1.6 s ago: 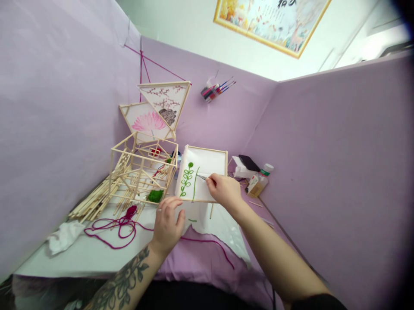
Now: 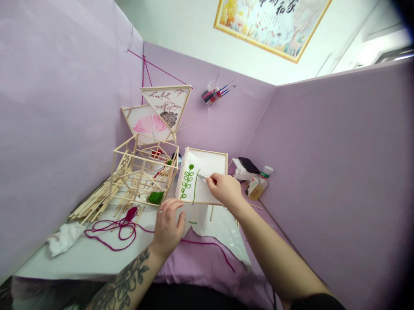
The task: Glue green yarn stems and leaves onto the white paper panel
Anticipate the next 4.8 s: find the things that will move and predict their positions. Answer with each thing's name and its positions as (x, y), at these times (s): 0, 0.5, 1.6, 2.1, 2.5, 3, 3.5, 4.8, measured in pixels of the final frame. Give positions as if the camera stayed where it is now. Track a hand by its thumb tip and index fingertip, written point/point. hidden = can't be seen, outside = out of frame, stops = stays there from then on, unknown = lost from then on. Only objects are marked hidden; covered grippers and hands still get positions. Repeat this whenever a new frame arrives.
red-handled thread snips: (208, 179) (205, 177) (236, 188) (248, 216) (241, 210) (220, 188) (208, 177) (215, 175)
left hand: (182, 211)/(183, 204) (182, 211)/(183, 205) (196, 188)/(196, 189) (204, 166)/(202, 166) (202, 164)/(201, 164) (203, 166)/(198, 167) (201, 168)/(196, 170) (200, 162)/(197, 164)
right hand: (209, 178)/(211, 185) (207, 177)/(211, 182) (238, 193)/(234, 192) (250, 218)/(243, 213) (242, 213)/(236, 207) (222, 192)/(219, 189) (211, 178)/(211, 182) (217, 177)/(216, 176)

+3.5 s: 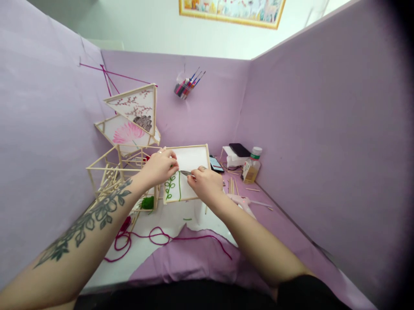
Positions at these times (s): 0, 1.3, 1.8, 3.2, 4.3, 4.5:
red-handled thread snips: (189, 174) (195, 171) (253, 201) (189, 195) (203, 191) (206, 197)
left hand: (179, 167)/(176, 170) (176, 161)/(175, 164) (146, 202)/(146, 208) (177, 204)/(180, 200) (178, 206)/(179, 203) (189, 210)/(189, 208)
right hand: (191, 175)/(194, 178) (197, 173)/(198, 171) (251, 201)/(251, 198) (193, 196)/(192, 194) (208, 192)/(205, 188) (210, 201)/(207, 194)

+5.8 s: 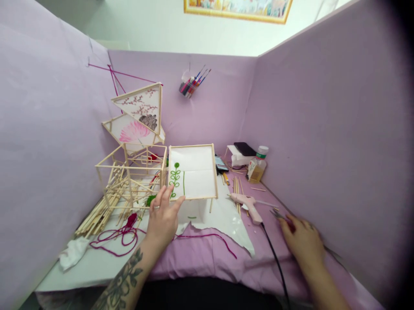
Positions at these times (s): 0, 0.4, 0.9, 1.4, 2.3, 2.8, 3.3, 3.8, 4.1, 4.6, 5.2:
red-handled thread snips: (285, 220) (285, 221) (289, 230) stops
stick-framed white paper lantern box: (193, 177) (192, 183) (190, 198) (187, 194) (191, 176) stops
short green yarn piece: (192, 217) (192, 217) (192, 217) (192, 217) (192, 217) (192, 217) (192, 217) (199, 216) stops
left hand: (170, 209)/(183, 199) (177, 214)/(176, 226) (151, 231)/(152, 230) (158, 237)/(161, 233) (159, 240)/(162, 236) (153, 237)/(155, 237) (189, 215)/(191, 217) (195, 216)/(196, 220) (194, 213)/(196, 215) (204, 214)/(202, 220) (201, 213)/(199, 215)
right hand: (281, 221)/(286, 217) (283, 221)/(286, 217) (242, 219)/(239, 199) (213, 167)/(211, 171) (209, 146)/(208, 142) (228, 161)/(233, 154) (210, 236)/(210, 244) (202, 219)/(199, 215) (207, 214)/(205, 217) (204, 216)/(202, 219) (204, 218)/(202, 212)

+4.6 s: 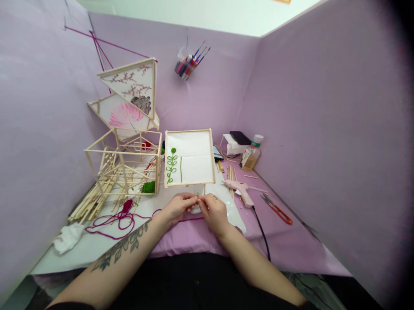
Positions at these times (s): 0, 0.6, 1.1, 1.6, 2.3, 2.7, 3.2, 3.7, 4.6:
short green yarn piece: (198, 197) (197, 199) (197, 200) (199, 203) (196, 210) (199, 205) (198, 202) (197, 203) (197, 205)
left hand: (200, 199)/(198, 204) (197, 197)/(195, 200) (197, 198)/(196, 202) (199, 204)/(197, 209) (192, 217)/(191, 217) (198, 203)/(197, 208) (199, 204)/(199, 206) (195, 203)/(195, 206) (197, 206)/(196, 210)
right hand: (200, 200)/(198, 203) (200, 202)/(199, 197) (201, 202)/(197, 202) (202, 201)/(199, 203) (196, 211)/(195, 212) (202, 204)/(202, 206) (202, 203)/(200, 204) (200, 205)/(197, 202) (201, 205)/(197, 206)

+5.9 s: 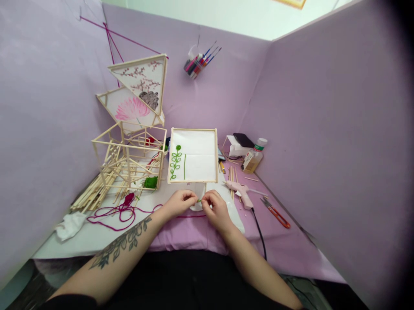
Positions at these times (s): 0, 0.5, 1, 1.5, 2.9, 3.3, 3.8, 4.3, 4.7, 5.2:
pink hot glue gun: (239, 189) (239, 189) (239, 189) (239, 189) (210, 203) (206, 202) (207, 202) stops
short green yarn piece: (200, 201) (200, 202) (199, 202) (197, 201) (185, 190) (185, 192) stops
left hand: (198, 200)/(198, 204) (200, 202)/(199, 207) (198, 202)/(198, 207) (196, 200)/(195, 206) (181, 190)/(182, 198) (182, 191)/(182, 197) (182, 191)/(183, 197) (181, 191)/(183, 197) (183, 192)/(184, 199) (185, 193)/(185, 201)
right hand: (203, 201)/(203, 204) (203, 202)/(203, 204) (203, 202)/(202, 205) (232, 191)/(231, 191) (205, 213)/(205, 212) (202, 213)/(202, 214) (202, 213)/(203, 216) (202, 213)/(203, 215) stops

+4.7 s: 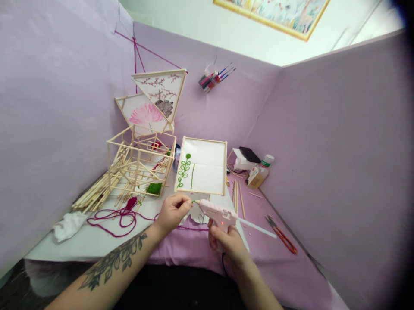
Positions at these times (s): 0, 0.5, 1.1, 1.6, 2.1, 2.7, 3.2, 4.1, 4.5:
pink hot glue gun: (219, 215) (222, 215) (235, 207) (269, 209) stops
short green yarn piece: (193, 202) (195, 203) (197, 208) (191, 194) (190, 184) (196, 185) stops
left hand: (191, 201)/(190, 209) (192, 203)/(191, 211) (195, 207)/(194, 216) (189, 193)/(188, 200) (183, 183)/(186, 187) (190, 187)/(195, 191) (187, 186)/(196, 190) (188, 195)/(199, 193) (186, 191)/(193, 186)
right hand: (210, 226)/(209, 226) (212, 226)/(209, 226) (229, 215)/(224, 212) (263, 211)/(261, 216) stops

